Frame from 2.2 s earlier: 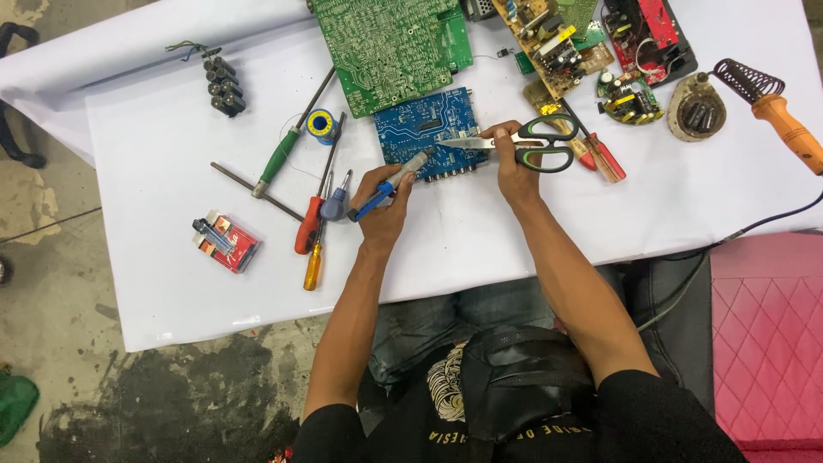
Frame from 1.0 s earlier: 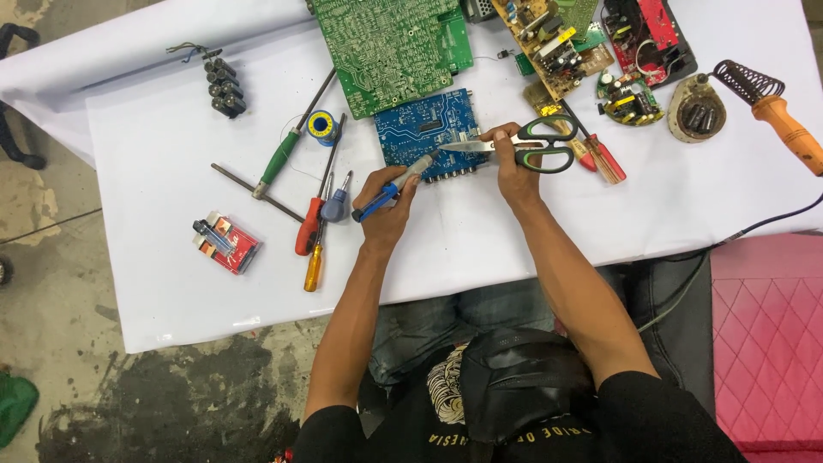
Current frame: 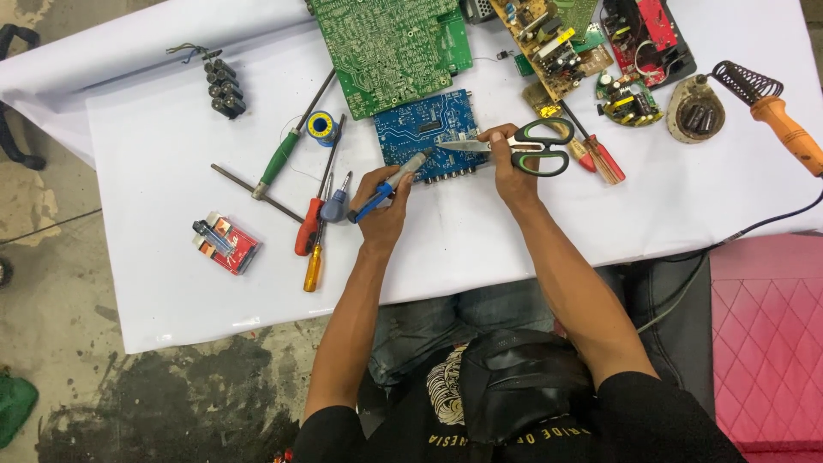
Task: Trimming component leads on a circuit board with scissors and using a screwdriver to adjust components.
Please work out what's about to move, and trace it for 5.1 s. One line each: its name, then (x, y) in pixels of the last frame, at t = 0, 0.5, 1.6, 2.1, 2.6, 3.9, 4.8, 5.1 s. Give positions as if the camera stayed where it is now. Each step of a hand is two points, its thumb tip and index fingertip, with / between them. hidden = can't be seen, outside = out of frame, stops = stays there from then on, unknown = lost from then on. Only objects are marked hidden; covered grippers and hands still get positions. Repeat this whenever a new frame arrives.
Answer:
black and green scissors: (511, 147) (511, 145) (512, 148) (511, 146) (508, 150) (493, 160) (490, 159) (496, 157)
blue and silver desoldering pump: (390, 185) (390, 185) (390, 185) (387, 185) (384, 187) (369, 195) (372, 190) (378, 189)
left hand: (409, 173)/(395, 168) (410, 173)/(395, 167) (412, 171)/(397, 167) (406, 172)/(391, 167) (405, 172)/(392, 169) (381, 174)/(377, 178) (387, 169)/(379, 172) (392, 171)/(384, 173)
right hand: (497, 134)/(481, 139) (498, 132)/(482, 135) (498, 132)/(483, 139) (498, 132)/(483, 138) (493, 137)/(479, 145) (470, 148)/(458, 153) (459, 152)/(455, 152) (470, 145)/(464, 146)

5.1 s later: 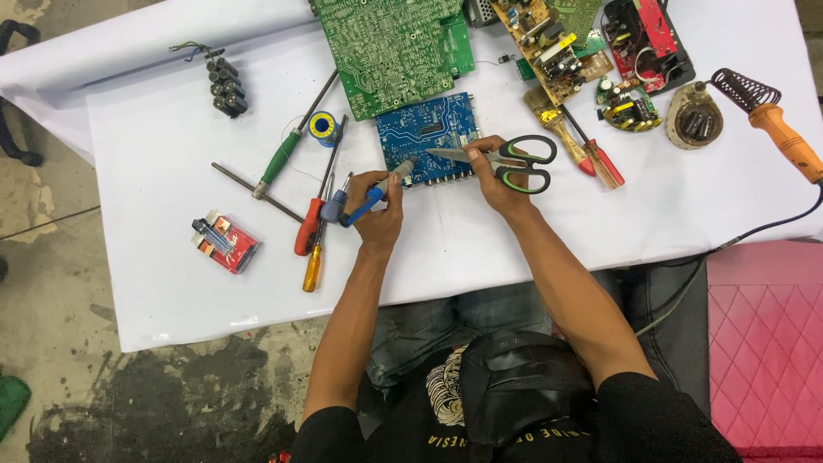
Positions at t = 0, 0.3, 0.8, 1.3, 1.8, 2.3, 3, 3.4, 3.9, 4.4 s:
black and green scissors: (498, 159) (502, 156) (507, 156) (510, 154) (511, 153) (511, 153) (509, 155) (502, 156) (483, 165) (473, 168)
left hand: (394, 172)/(386, 174) (402, 173)/(391, 173) (407, 174)/(395, 172) (411, 175)/(399, 172) (415, 176)/(404, 173) (415, 175)/(404, 170) (408, 173)/(397, 169) (396, 170)/(384, 167) (383, 170)/(376, 170) (375, 169)/(370, 171)
right hand: (472, 148)/(466, 149) (481, 145)/(472, 148) (486, 143)/(475, 148) (491, 140)/(481, 147) (494, 138)/(483, 145) (493, 139)/(481, 145) (491, 141)/(479, 147) (479, 144)/(472, 144) (454, 156)/(452, 152) (445, 156)/(443, 156)

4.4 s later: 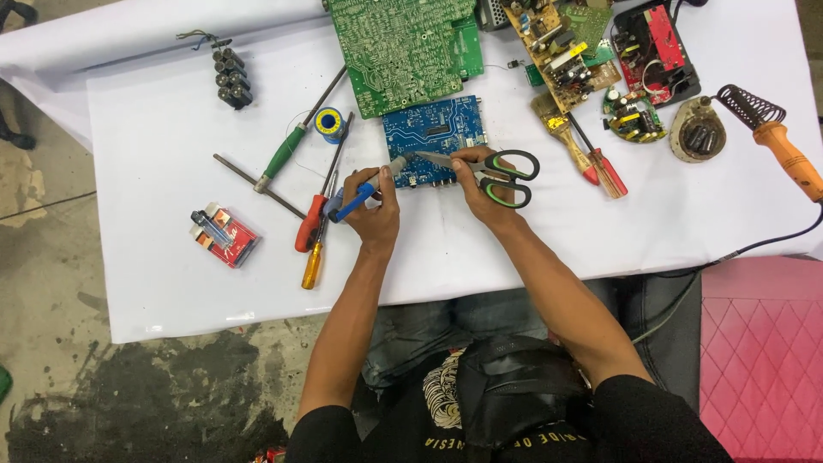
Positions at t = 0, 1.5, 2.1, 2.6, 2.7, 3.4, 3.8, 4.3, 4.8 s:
black and green scissors: (482, 171) (486, 171) (491, 170) (491, 171) (492, 170) (490, 173) (495, 169) (508, 166) (520, 159)
blue and silver desoldering pump: (370, 186) (378, 185) (372, 187) (372, 189) (373, 188) (373, 186) (376, 187) (383, 191) (403, 191)
left hand: (384, 167)/(378, 169) (392, 169)/(384, 169) (385, 168)/(379, 169) (385, 168)/(381, 171) (385, 168)/(382, 171) (387, 166)/(381, 169) (388, 167)/(383, 169) (400, 173)/(393, 173) (429, 179)/(418, 172)
right hand: (455, 158)/(452, 157) (461, 159)/(457, 158) (466, 157)/(462, 157) (467, 157)/(460, 160) (469, 156)/(462, 158) (465, 161)/(459, 164) (471, 155)/(465, 158) (487, 152)/(475, 158) (502, 143)/(488, 149)

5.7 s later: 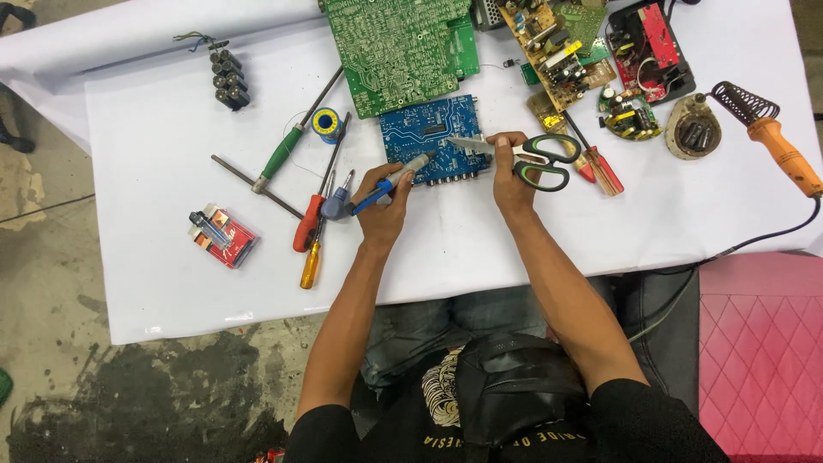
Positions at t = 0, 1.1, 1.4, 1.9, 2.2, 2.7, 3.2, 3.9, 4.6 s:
blue and silver desoldering pump: (390, 183) (416, 172) (420, 172) (421, 173) (419, 172) (419, 174) (417, 174) (410, 174) (410, 172)
left hand: (411, 171)/(400, 166) (436, 161)/(425, 155) (445, 163)/(433, 156) (444, 165)/(432, 157) (442, 164)/(431, 157) (442, 165)/(430, 157) (440, 164)/(428, 157) (432, 160)/(420, 155) (430, 161)/(418, 154)

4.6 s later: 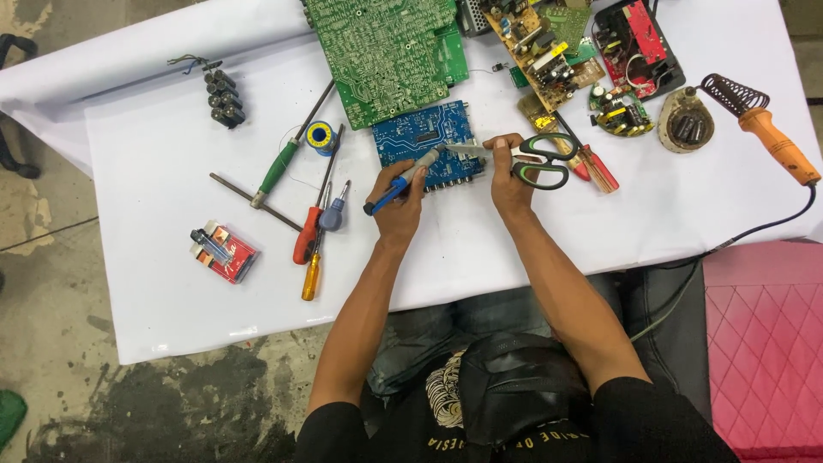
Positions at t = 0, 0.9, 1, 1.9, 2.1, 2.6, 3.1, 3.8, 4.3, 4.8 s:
black and green scissors: (517, 156) (523, 154) (522, 153) (524, 153) (525, 154) (514, 154) (512, 150) (471, 191) (477, 177) (506, 166)
blue and silver desoldering pump: (404, 180) (410, 179) (407, 179) (414, 181) (411, 180) (410, 184) (403, 181) (369, 240) (355, 237) (349, 244)
left hand: (423, 169)/(411, 162) (428, 169)/(417, 162) (428, 169)/(417, 162) (431, 170)/(420, 164) (427, 170)/(416, 163) (431, 172)/(418, 166) (421, 169)/(410, 162) (384, 219)/(374, 218) (367, 217)/(359, 217) (355, 225)/(348, 225)
right hand: (503, 138)/(488, 145) (511, 135)/(495, 141) (508, 136)/(494, 144) (510, 136)/(496, 140) (510, 137)/(496, 144) (499, 138)/(486, 144) (487, 137)/(483, 136) (449, 173)/(448, 167) (458, 184)/(455, 160) (479, 149)/(478, 147)

